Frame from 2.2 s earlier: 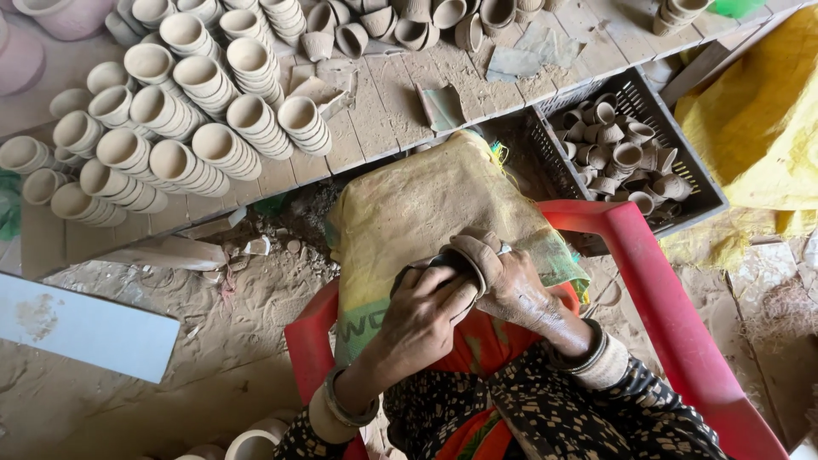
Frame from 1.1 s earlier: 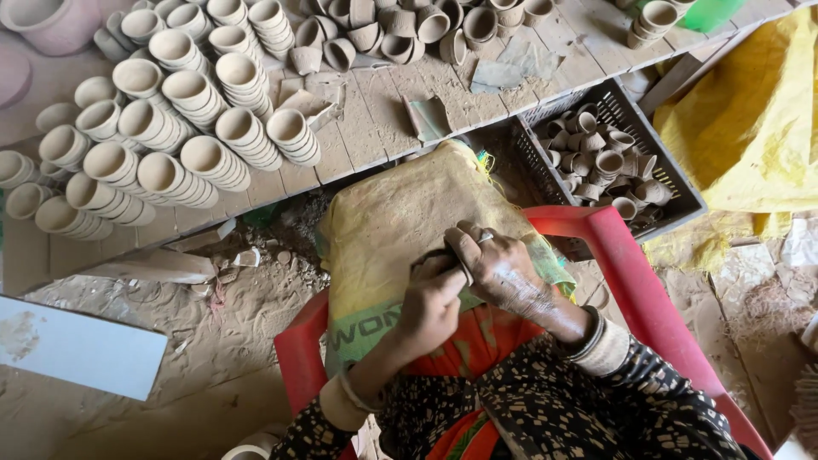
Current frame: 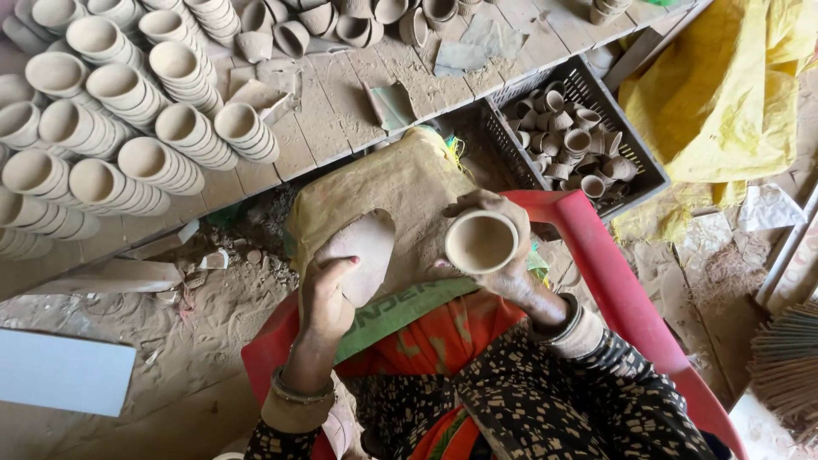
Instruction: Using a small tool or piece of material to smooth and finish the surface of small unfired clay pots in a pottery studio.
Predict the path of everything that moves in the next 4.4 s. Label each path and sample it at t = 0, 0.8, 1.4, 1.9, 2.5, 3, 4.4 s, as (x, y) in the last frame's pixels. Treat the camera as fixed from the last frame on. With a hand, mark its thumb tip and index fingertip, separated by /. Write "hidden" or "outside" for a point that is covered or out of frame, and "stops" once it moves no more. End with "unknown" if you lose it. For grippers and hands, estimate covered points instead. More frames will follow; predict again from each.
flat rounded sanding pad: (359, 256) (368, 252) (374, 255) (399, 259) (396, 272) (384, 257) (421, 250)
small ribbed clay pot: (482, 241) (454, 237) (465, 246) (434, 256) (436, 259) (437, 248) (423, 291)
left hand: (350, 263)/(347, 224) (352, 255)/(354, 246) (361, 258)/(365, 253) (386, 263)/(400, 251) (380, 266)/(394, 268) (380, 269)/(392, 225) (421, 266)/(421, 224)
right hand: (440, 268)/(484, 203) (468, 217)/(440, 240) (479, 218)/(442, 247) (429, 292)/(446, 224) (440, 295)/(444, 264) (449, 275)/(442, 258) (430, 316)/(436, 299)

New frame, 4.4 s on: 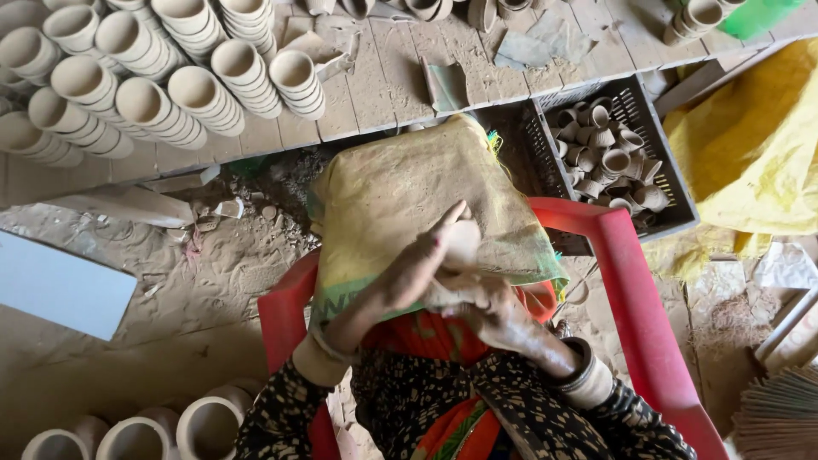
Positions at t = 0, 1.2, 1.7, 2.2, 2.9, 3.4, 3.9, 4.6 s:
flat rounded sanding pad: (459, 239) (441, 242) (455, 235) (449, 246) (424, 235) (427, 232) (437, 233) (428, 247)
small ribbed clay pot: (447, 281) (453, 276) (447, 269) (459, 274) (466, 246) (474, 246) (484, 229) (474, 240)
left hand: (457, 255)/(462, 213) (457, 259)/(463, 211) (423, 234)/(461, 217) (470, 272)/(477, 223) (414, 266)/(429, 202) (476, 279)/(470, 233) (475, 274)/(474, 242) (415, 250)/(429, 216)
right hand: (449, 306)/(460, 291) (454, 298)/(450, 281) (453, 307)/(445, 284) (462, 296)/(455, 286) (499, 250)/(472, 229) (487, 253)/(480, 252) (488, 248)/(484, 244) (487, 268)/(486, 255)

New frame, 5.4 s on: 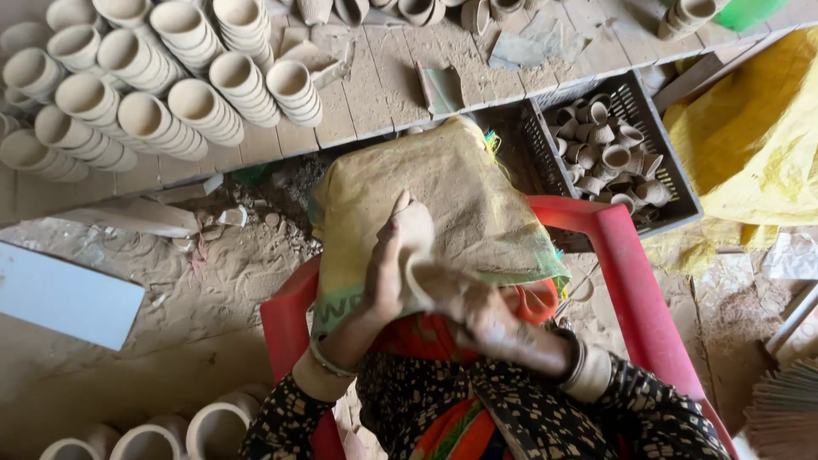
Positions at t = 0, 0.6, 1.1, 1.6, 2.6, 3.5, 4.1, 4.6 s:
flat rounded sanding pad: (414, 243) (418, 225) (429, 243) (437, 254) (423, 230) (383, 217) (359, 195) (365, 222)
small ribbed clay pot: (426, 277) (441, 259) (465, 243) (467, 237) (429, 263) (496, 97) (405, 58) (384, 60)
left hand: (396, 228)/(413, 199) (384, 218)/(411, 184) (422, 252)/(423, 202) (421, 244)/(422, 210) (388, 218)/(422, 196) (346, 194)/(372, 178) (317, 183)/(350, 171) (326, 211)/(349, 206)
right hand: (467, 290)/(453, 274) (449, 290)/(445, 271) (470, 268)/(470, 253) (452, 266)/(448, 250) (450, 299)/(423, 278) (499, 130)/(498, 112) (416, 81)/(415, 66) (392, 82)/(389, 67)

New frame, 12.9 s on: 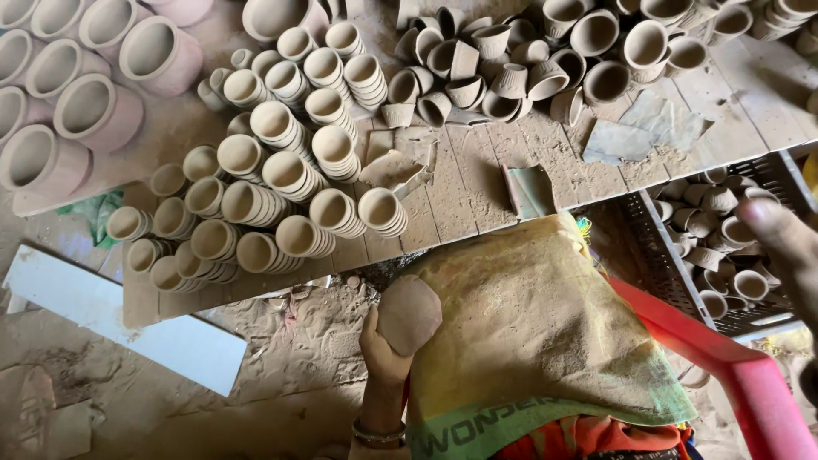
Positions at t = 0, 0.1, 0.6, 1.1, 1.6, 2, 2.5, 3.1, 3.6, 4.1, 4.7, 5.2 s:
flat rounded sanding pad: (410, 314) (408, 315) (402, 317) (409, 319) (409, 330) (407, 327) (407, 315) (401, 329) (405, 321) stops
small ribbed clay pot with rough rim: (547, 80) (547, 80) (547, 80) (547, 80) (547, 80) (528, 88) (533, 111) (540, 305) (519, 411) (498, 374) (518, 411) (505, 354)
left hand: (369, 305)/(397, 289) (370, 306)/(396, 290) (365, 308)/(388, 292) (372, 313)/(391, 299) (372, 321)/(398, 308) (372, 321)/(397, 309) (372, 305)/(398, 291) (364, 316)/(395, 299) (365, 311)/(394, 289) (368, 318)/(395, 294) (372, 324)/(395, 293) (367, 325)/(391, 290)

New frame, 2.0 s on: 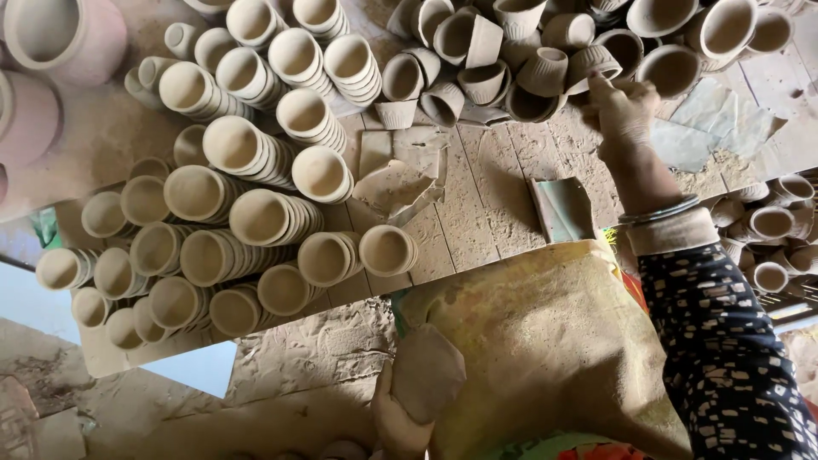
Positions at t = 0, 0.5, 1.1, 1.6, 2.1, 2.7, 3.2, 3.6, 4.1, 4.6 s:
flat rounded sanding pad: (427, 372) (430, 369) (426, 401) (432, 398) (434, 402) (430, 401) (430, 397) (432, 392) (439, 412) (441, 412)
small ribbed clay pot with rough rim: (592, 68) (615, 124) (624, 423) outside outside outside (560, 452) (573, 452) outside (600, 427)
left hand: (386, 366)/(414, 347) (388, 360)/(417, 338) (381, 391)/(419, 364) (385, 396)/(419, 361) (388, 404)/(420, 368) (394, 415)/(419, 362) (387, 412)/(414, 356) (391, 406)/(414, 351) (403, 419)/(431, 371) (401, 422)/(431, 369)
right hand: (593, 78)/(615, 81) (623, 158)/(625, 116) (659, 399)/(608, 357) outside (590, 446)/(538, 437) outside (587, 416)/(551, 403) (602, 413)/(560, 406) (599, 419)/(562, 404) (623, 409)/(573, 383)

